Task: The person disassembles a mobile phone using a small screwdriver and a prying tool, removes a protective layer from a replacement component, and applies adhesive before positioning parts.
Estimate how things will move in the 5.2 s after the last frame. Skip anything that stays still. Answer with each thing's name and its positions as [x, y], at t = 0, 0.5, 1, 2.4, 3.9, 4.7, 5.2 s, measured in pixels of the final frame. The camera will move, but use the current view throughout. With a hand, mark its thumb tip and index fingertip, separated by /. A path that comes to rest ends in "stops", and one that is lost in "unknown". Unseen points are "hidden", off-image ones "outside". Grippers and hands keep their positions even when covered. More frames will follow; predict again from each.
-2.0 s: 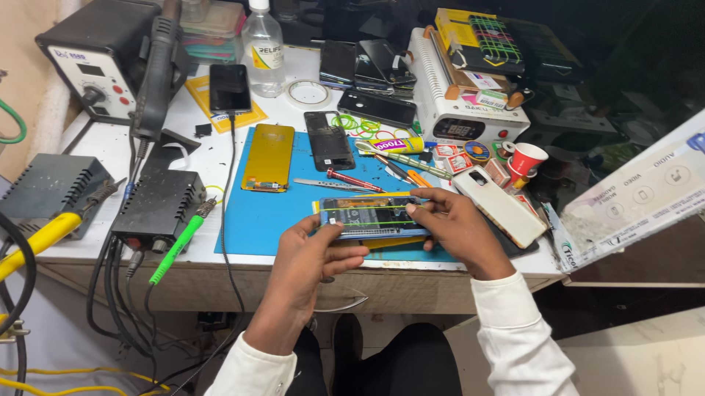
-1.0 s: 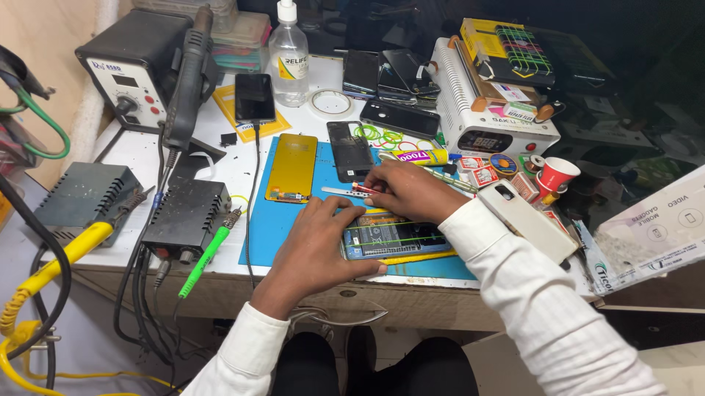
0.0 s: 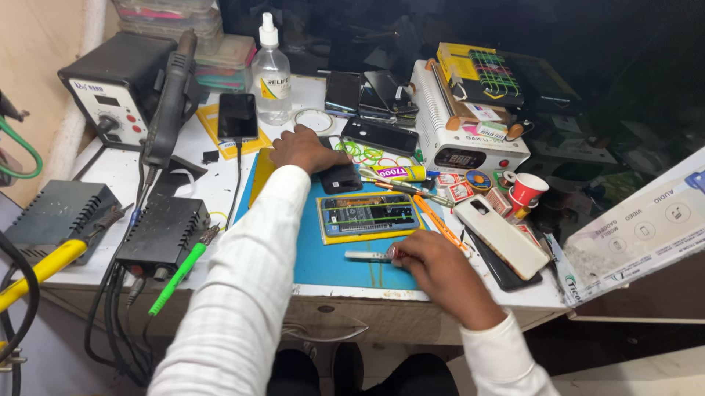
grey phone back cover: [339, 171] [336, 169] [310, 156] [291, 212] [321, 222] [364, 236] [353, 258]
metal tweezers: [372, 256] [367, 252] [360, 238] [363, 191] [335, 160] stops
small red screwdriver: [394, 256] [388, 249] [381, 234] [386, 192] [355, 146] stops
copper-handled blade tool: hidden hidden hidden hidden [383, 174] [469, 205] [455, 240]
left hand: [348, 156]/[303, 133] [342, 164]/[313, 145] [315, 152]/[307, 145] [275, 198]/[281, 196] [303, 206]/[308, 197] [345, 220]/[349, 209] [342, 239]/[302, 210]
right hand: [397, 261]/[393, 253] [395, 254]/[388, 245] [386, 241]/[381, 234] [398, 197]/[390, 187] [379, 173]/[377, 166] [449, 194]/[444, 200] [467, 210]/[445, 224]

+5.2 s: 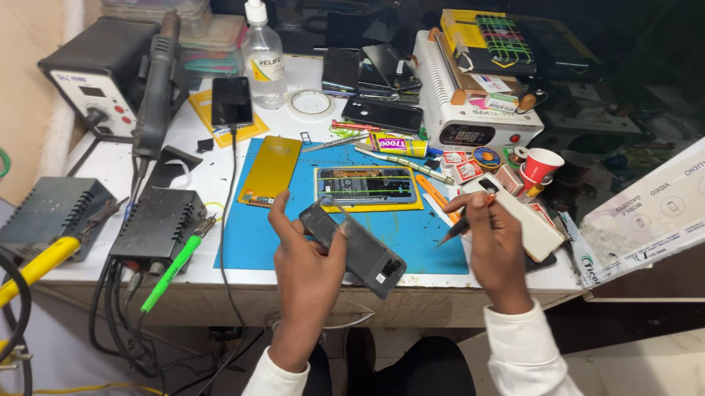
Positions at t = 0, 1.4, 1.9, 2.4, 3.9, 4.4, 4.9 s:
grey phone back cover: [354, 247] [334, 256] [334, 253] [337, 261] [342, 262] stops
copper-handled blade tool: [460, 225] [394, 245] [391, 242] [390, 245] stops
left hand: [341, 229]/[299, 200] [389, 300]/[351, 256] [389, 300]/[351, 255] [388, 302]/[350, 255] [344, 263]/[340, 257] stops
right hand: [474, 193]/[450, 208] [368, 244]/[373, 242] [368, 241]/[371, 240] [366, 246]/[370, 244] stops

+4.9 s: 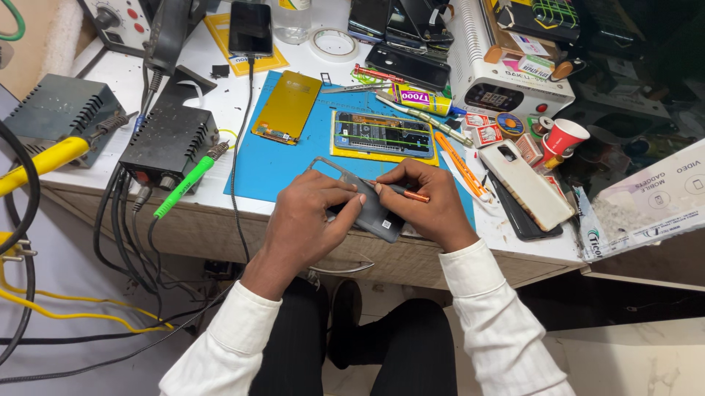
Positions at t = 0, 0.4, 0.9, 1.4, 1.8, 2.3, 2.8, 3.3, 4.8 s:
grey phone back cover: [358, 200] [356, 198] [356, 198] [354, 198] [349, 197] [344, 197] [340, 206] [347, 194] [340, 192]
copper-handled blade tool: [401, 191] [402, 188] [401, 189] [405, 187] [383, 187] [375, 192] [446, 176] [453, 188] [421, 206]
left hand: [359, 202]/[356, 195] [359, 201]/[355, 194] [359, 201]/[357, 196] [369, 224]/[355, 195] [360, 239]/[357, 203] [361, 239]/[354, 204] [315, 241]/[337, 229] [378, 231]/[354, 195] [366, 211]/[371, 189]
right hand: [382, 193]/[384, 189] [381, 189]/[382, 187] [379, 187]/[383, 186] [384, 182]/[389, 181] [362, 180]/[358, 171] [359, 175]/[370, 169] [425, 156]/[428, 156] [424, 167]/[415, 157] [402, 199]/[408, 197]

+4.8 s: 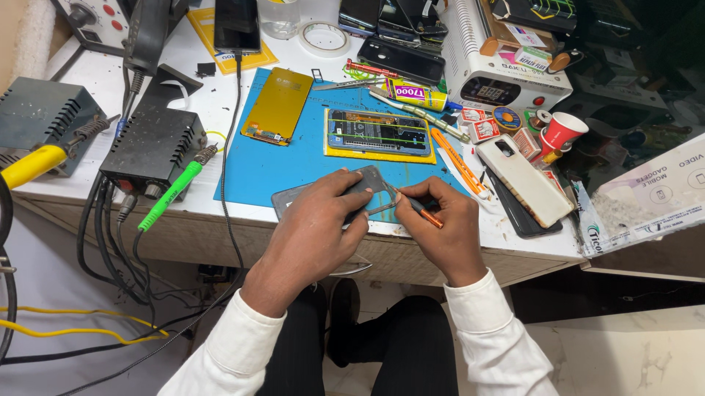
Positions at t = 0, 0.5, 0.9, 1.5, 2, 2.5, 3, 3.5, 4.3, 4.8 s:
copper-handled blade tool: [420, 209] [421, 209] [423, 209] [425, 210] [422, 209] [424, 211] [424, 211] [420, 211] [440, 201] [417, 198]
left hand: [364, 217]/[368, 193] [366, 218]/[368, 194] [366, 217]/[369, 193] [364, 217]/[368, 192] [363, 218]/[366, 194] [365, 217]/[368, 193] [363, 217]/[366, 193] [363, 218]/[368, 195] [363, 220]/[363, 190] [364, 229]/[342, 164]
right hand: [400, 202]/[406, 199] [401, 202]/[406, 197] [404, 201]/[409, 197] [401, 199]/[407, 196] [401, 202]/[406, 198] [401, 201]/[405, 198] [400, 202]/[404, 201] [397, 198]/[400, 196] [417, 183]/[415, 177] [380, 193]/[393, 176]

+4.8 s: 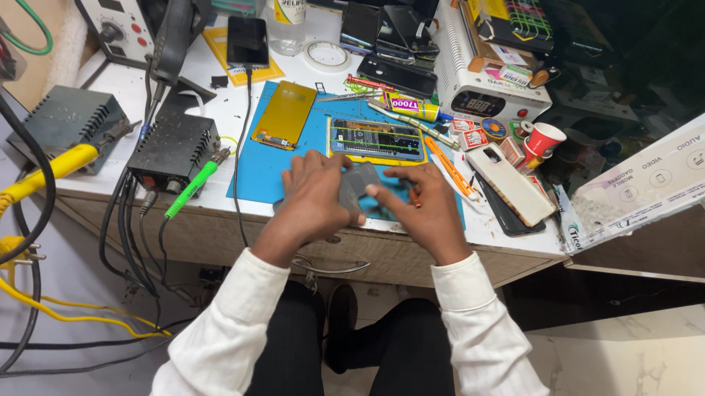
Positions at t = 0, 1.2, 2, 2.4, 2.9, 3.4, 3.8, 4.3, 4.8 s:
copper-handled blade tool: [413, 195] [426, 194] [423, 193] [424, 193] [423, 194] [424, 191] [428, 193] [421, 193] [418, 192]
left hand: [365, 223]/[344, 164] [372, 220]/[365, 197] stops
right hand: [379, 190]/[391, 175] [406, 192]/[408, 188] [402, 193]/[402, 188] [405, 193]/[404, 190] [404, 193]/[403, 190] [404, 192]/[404, 190] [405, 189]/[406, 187] [399, 192]/[401, 189] [398, 193]/[399, 190]

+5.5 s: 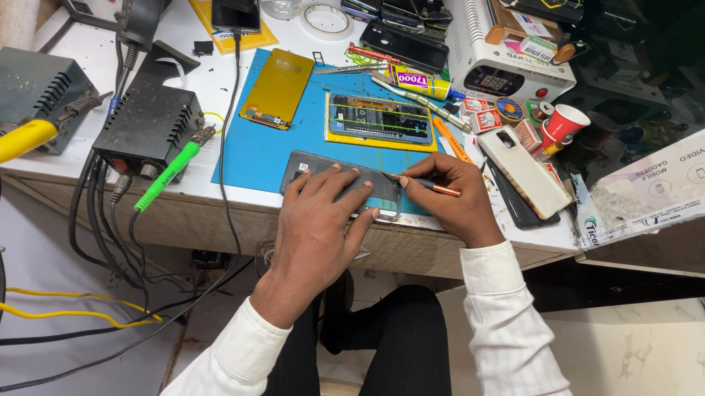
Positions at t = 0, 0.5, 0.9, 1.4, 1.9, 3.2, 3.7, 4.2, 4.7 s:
grey phone back cover: [342, 186] [341, 186] [342, 186] [342, 187] [342, 185] [348, 187] [353, 189] [364, 190] [424, 219]
copper-handled blade tool: [427, 185] [425, 185] [427, 184] [422, 184] [415, 180] [411, 181] [421, 178] stops
left hand: [373, 212]/[367, 186] [372, 212]/[368, 186] [373, 212]/[367, 186] [372, 212]/[369, 186] [372, 213]/[367, 186] [380, 215]/[371, 187] [383, 217]/[372, 186] [389, 221]/[379, 186] [407, 206]/[377, 139]
right hand: [404, 183]/[406, 180] [403, 183]/[403, 180] [404, 183]/[403, 177] [399, 182]/[399, 179] [390, 180]/[394, 175] [390, 182]/[389, 176] [398, 176]/[402, 171] [407, 178]/[407, 173] [405, 180]/[405, 175]

